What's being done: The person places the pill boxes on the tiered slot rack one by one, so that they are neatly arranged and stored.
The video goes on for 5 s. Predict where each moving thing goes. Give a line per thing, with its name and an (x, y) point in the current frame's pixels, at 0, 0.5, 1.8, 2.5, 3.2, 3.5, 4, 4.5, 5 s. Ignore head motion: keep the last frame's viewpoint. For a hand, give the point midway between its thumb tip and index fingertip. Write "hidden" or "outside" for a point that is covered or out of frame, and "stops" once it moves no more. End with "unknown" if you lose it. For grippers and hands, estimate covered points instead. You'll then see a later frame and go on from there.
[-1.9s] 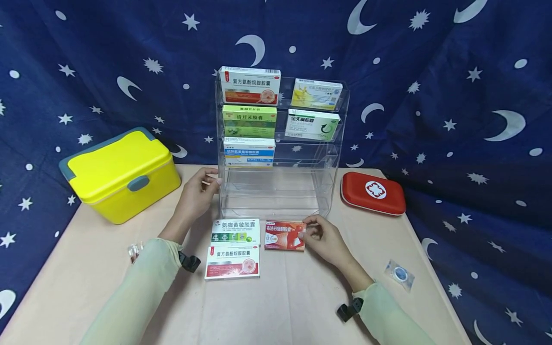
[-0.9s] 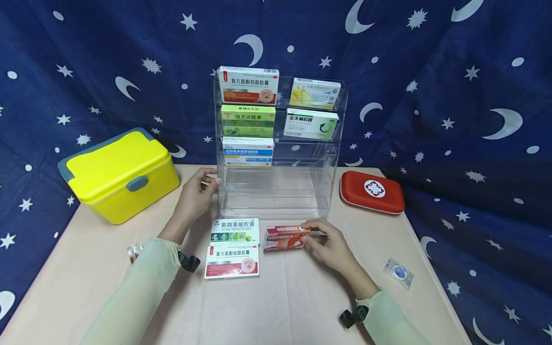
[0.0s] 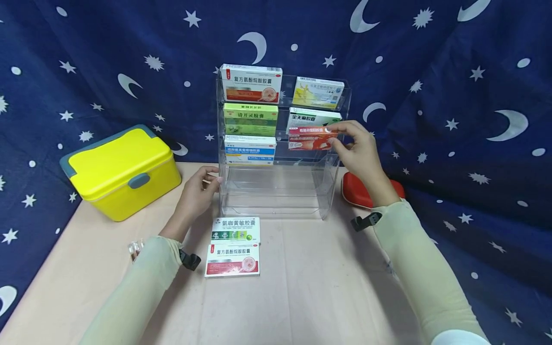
red-orange pill box: (310, 139) (306, 150) (311, 153) stops
white and red pill box: (233, 260) (233, 260) (233, 260) (233, 260) (239, 271) (240, 273) (239, 272) (240, 267) (244, 266)
right hand: (335, 132) (328, 141) (284, 226) (255, 272) (264, 281) (263, 274) (262, 265) (264, 262) (268, 267)

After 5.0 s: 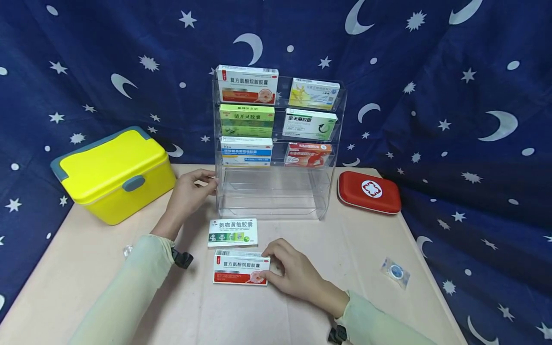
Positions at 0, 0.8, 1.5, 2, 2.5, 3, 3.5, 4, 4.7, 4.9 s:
white and red pill box: (241, 268) (252, 235) (250, 170) (247, 177) stops
white and green pill box: (233, 232) (233, 232) (233, 232) (233, 232) (233, 232) (233, 232) (233, 232) (234, 244) stops
right hand: (266, 269) (279, 230) (277, 167) (273, 176) (271, 179) (259, 216) (254, 234) (254, 243) (257, 236) (257, 237)

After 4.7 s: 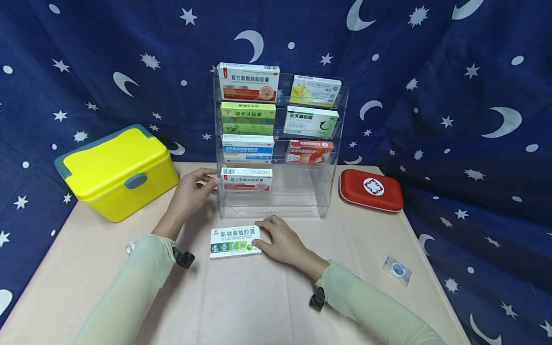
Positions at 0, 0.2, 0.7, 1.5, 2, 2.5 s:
white and green pill box: (235, 241) (236, 241) (240, 236) (245, 238) (304, 172) (304, 172)
right hand: (258, 234) (258, 235) (265, 233) (272, 232) (334, 170) (328, 166)

